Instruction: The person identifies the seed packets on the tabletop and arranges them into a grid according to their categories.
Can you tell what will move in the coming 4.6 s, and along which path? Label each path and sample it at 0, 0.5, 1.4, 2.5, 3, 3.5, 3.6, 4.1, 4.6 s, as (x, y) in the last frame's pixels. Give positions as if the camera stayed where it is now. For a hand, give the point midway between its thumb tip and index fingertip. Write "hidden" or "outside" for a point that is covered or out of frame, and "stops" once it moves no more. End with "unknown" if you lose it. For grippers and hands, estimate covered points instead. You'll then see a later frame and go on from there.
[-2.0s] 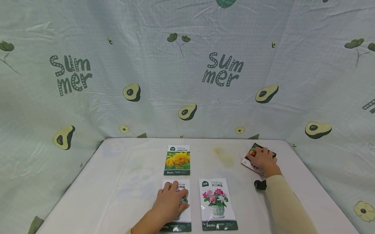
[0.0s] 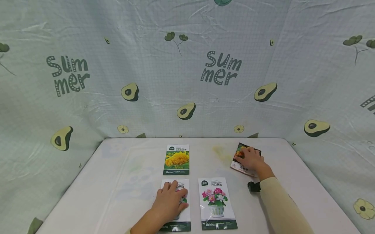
orange marigold seed packet: (246, 159) (244, 159) (243, 159) (240, 159) (237, 159) (235, 158) (235, 159) (231, 159) (228, 159)
right hand: (236, 154) (234, 154) (233, 155) (230, 155) (226, 155) (224, 155) (223, 155) (219, 155) (216, 155)

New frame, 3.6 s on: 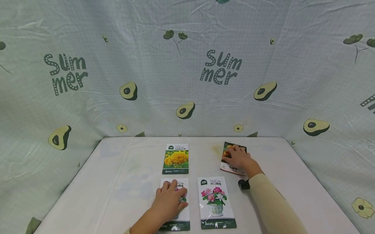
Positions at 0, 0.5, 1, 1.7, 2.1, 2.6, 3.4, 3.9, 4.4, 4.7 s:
orange marigold seed packet: (234, 158) (230, 158) (227, 158) (224, 158) (222, 158) (219, 158) (214, 158) (212, 158) stops
right hand: (222, 154) (218, 154) (216, 154) (212, 155) (210, 155) (207, 156) (202, 156) (200, 156) (197, 156) unknown

